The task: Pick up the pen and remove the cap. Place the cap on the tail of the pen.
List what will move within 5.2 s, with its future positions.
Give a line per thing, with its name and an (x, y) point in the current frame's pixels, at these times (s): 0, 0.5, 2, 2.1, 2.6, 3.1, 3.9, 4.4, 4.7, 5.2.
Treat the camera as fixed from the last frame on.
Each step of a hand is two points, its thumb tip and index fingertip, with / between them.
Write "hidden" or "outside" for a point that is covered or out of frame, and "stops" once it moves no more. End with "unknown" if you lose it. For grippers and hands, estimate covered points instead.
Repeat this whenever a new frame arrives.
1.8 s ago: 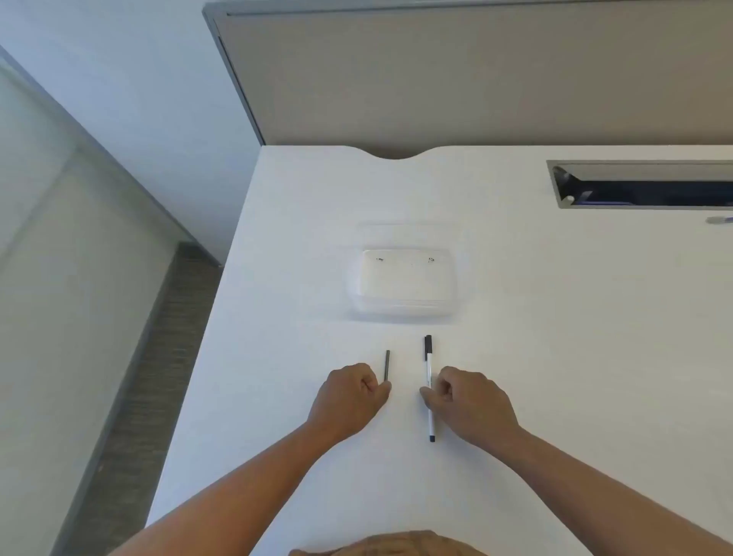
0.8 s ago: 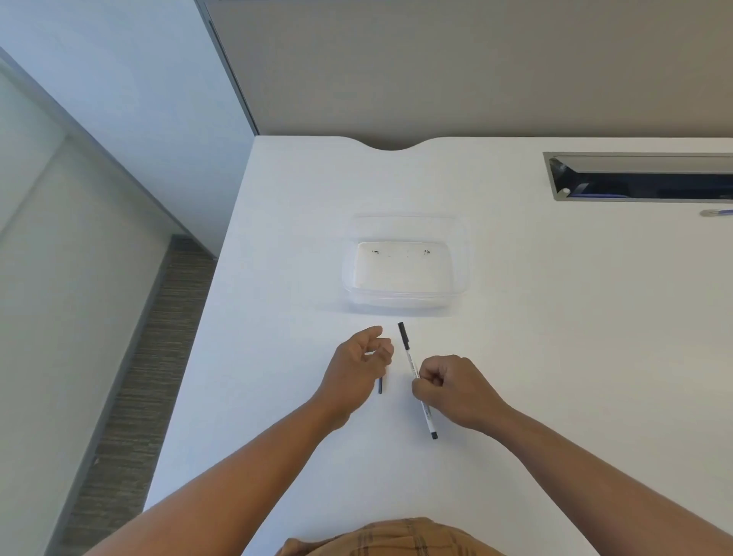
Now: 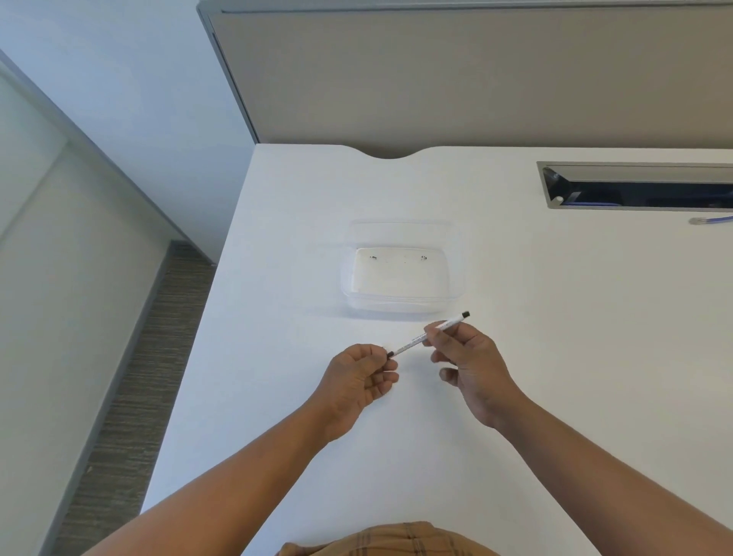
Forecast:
white pen with black cap: (417, 340) (426, 353) (439, 393) (439, 392) (415, 389) (370, 358) (365, 354) (362, 356) stops
left hand: (383, 357)/(388, 358) (394, 346)/(394, 328) (391, 386)/(376, 393) (391, 381)/(376, 391) (403, 344)/(402, 358) (413, 350)/(412, 360) (410, 354)/(412, 362) (407, 356)/(409, 365) stops
right hand: (427, 331)/(428, 335) (415, 351)/(398, 348) (403, 387)/(410, 400) (402, 384)/(411, 397) (401, 356)/(387, 345) (419, 337)/(434, 378) (423, 350)/(430, 381) (416, 359)/(418, 370) stops

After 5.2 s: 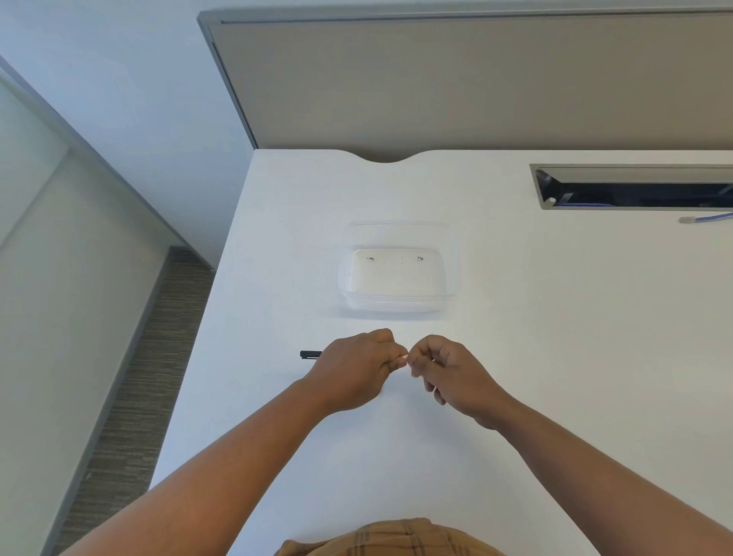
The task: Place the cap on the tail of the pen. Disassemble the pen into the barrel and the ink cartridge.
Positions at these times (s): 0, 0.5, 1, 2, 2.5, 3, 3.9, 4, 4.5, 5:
white pen with black cap: (357, 357) (358, 354) (353, 356) (348, 362) (355, 362) (363, 349) (426, 339) (424, 344) (419, 348) (417, 350)
short black end plug: hidden hidden (412, 357) (436, 363) (439, 361) (439, 361) hidden hidden hidden hidden
left hand: (401, 354)/(404, 362) (403, 353)/(409, 355) (398, 352)/(395, 362) (383, 351)/(393, 347) (377, 344)/(387, 342) (375, 343)/(382, 340) (377, 363)/(377, 349) (365, 368)/(371, 346) (359, 374)/(367, 346) (359, 374)/(368, 345)
right hand: (410, 354)/(411, 369) (412, 347)/(413, 373) (419, 355)/(416, 368) (441, 371)/(441, 373) (440, 366)/(453, 376) (438, 369)/(454, 378) (419, 344)/(417, 347) (419, 348)/(419, 353) (412, 352)/(416, 356) (409, 353)/(418, 360)

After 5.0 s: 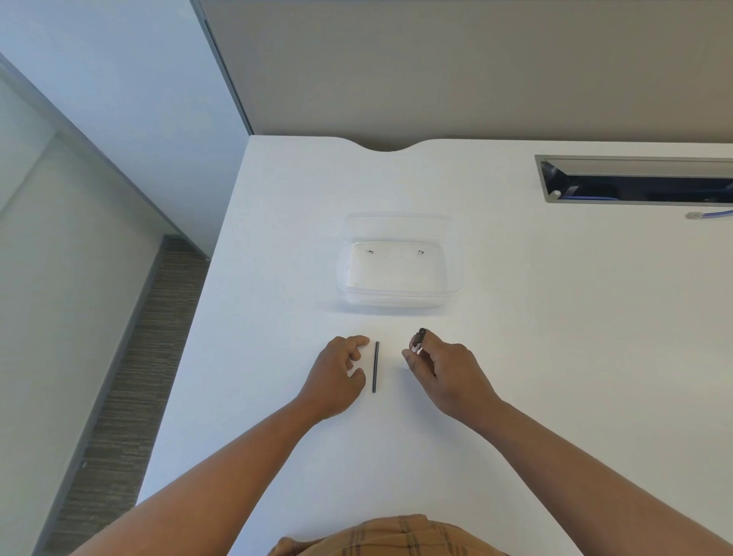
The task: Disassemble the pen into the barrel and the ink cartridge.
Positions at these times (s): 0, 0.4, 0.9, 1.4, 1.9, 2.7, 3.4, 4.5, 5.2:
white pen with black cap: (417, 347) (413, 350) (414, 348) (415, 348) (410, 347) (405, 345) (371, 323) (342, 346) (339, 350)
left hand: (357, 371)/(366, 341) (356, 372)/(367, 341) (355, 372)/(366, 342) (357, 373)/(366, 342) (358, 374)/(367, 343) (402, 359)/(408, 364) (401, 357)/(397, 362) (351, 358)/(371, 353) (356, 352)/(368, 351)
right hand: (409, 350)/(418, 358) (407, 350)/(415, 363) (408, 348)/(417, 361) (406, 347)/(418, 359) (402, 343)/(407, 359) (403, 347)/(403, 342) (393, 366)/(394, 358) (410, 365)/(407, 368) (422, 360)/(415, 365)

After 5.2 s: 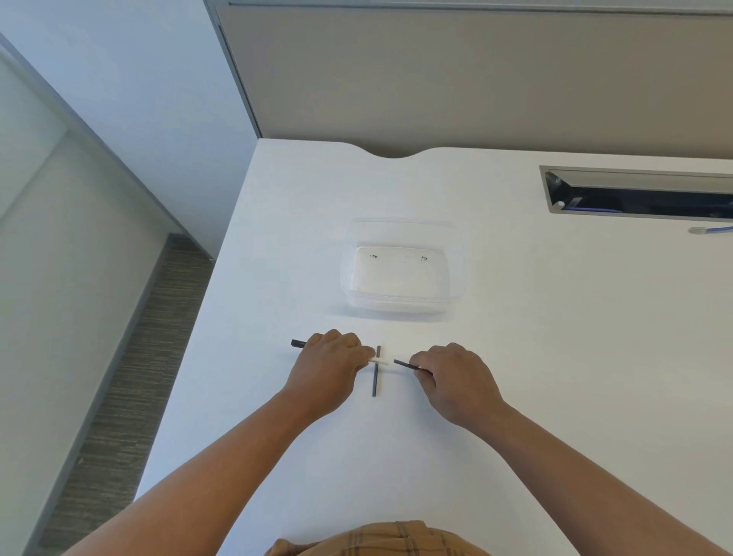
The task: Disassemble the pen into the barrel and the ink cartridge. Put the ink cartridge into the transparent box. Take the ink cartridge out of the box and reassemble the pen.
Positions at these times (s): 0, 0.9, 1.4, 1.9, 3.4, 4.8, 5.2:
white pen with black cap: (340, 353) (348, 369) stops
thin dark ink cartridge: (417, 368) (408, 278) (399, 286) (401, 289) hidden hidden hidden
left hand: (357, 356)/(369, 355) (352, 339)/(354, 345) stops
right hand: (423, 366)/(415, 370) (425, 277)/(411, 282) (414, 288)/(403, 289) (408, 273)/(399, 273) (381, 371)/(388, 375) (378, 364)/(376, 358) (377, 356)/(379, 360)

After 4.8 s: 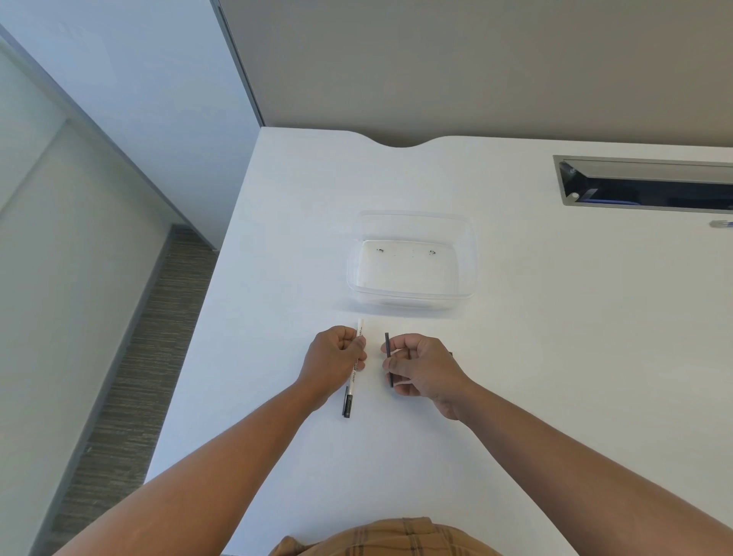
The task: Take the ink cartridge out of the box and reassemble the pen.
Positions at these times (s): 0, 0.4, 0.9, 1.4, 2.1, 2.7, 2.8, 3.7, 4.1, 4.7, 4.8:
white pen with black cap: (354, 369) (354, 369) (354, 369) (354, 369) (360, 373) (367, 371) (366, 370) (369, 365) (368, 363) (368, 356) (369, 356)
thin dark ink cartridge: (389, 359) (389, 363) (392, 356) (392, 354) (409, 321) (415, 313) (415, 314) (412, 314) (400, 322) hidden hidden
left hand: (360, 338)/(360, 344) (360, 338)/(360, 343) (361, 338)/(360, 344) (360, 338)/(361, 343) (374, 347)/(377, 349) (379, 353)/(387, 354) (379, 354)/(387, 354) (381, 353)/(389, 354) (381, 347)/(389, 349) stops
right hand: (385, 363)/(384, 356) (385, 355)/(387, 358) (388, 370)/(386, 351) (390, 367)/(387, 349) (406, 320)/(408, 324) (413, 314)/(416, 316) (413, 314)/(415, 317) (409, 315)/(421, 296) (415, 334)/(401, 310) (428, 339)/(421, 319) (432, 343)/(432, 330)

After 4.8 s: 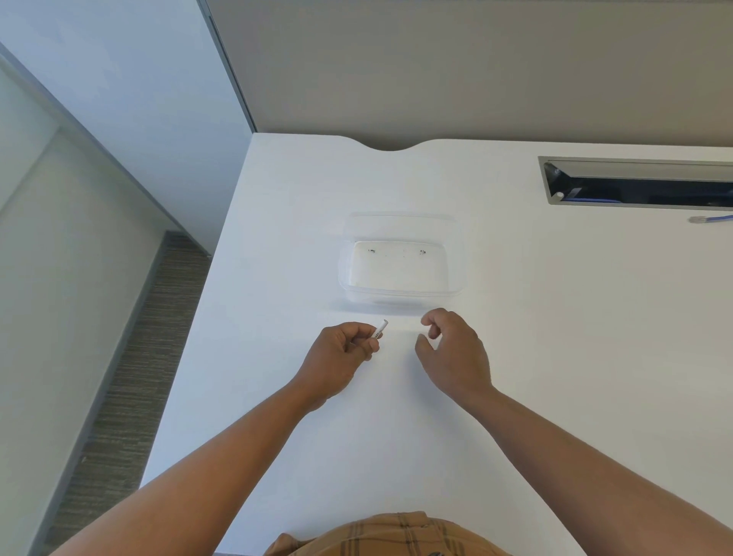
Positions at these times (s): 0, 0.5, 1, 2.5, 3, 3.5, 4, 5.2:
short black end plug: hidden (442, 358) (435, 359) (410, 338) (410, 339) hidden hidden hidden
left hand: (371, 341)/(379, 341) (373, 343)/(382, 343) (376, 344)/(383, 345) (378, 342)/(387, 347) (380, 343)/(381, 356) (383, 344)/(380, 359) (383, 345)/(385, 363) (393, 338)/(397, 356)
right hand: (423, 340)/(423, 326) (435, 363)/(459, 356) (441, 370)/(447, 374) (411, 341)/(401, 335) (411, 341)/(403, 338) (411, 344)/(411, 362) (407, 348)/(413, 366) (419, 341)/(412, 346)

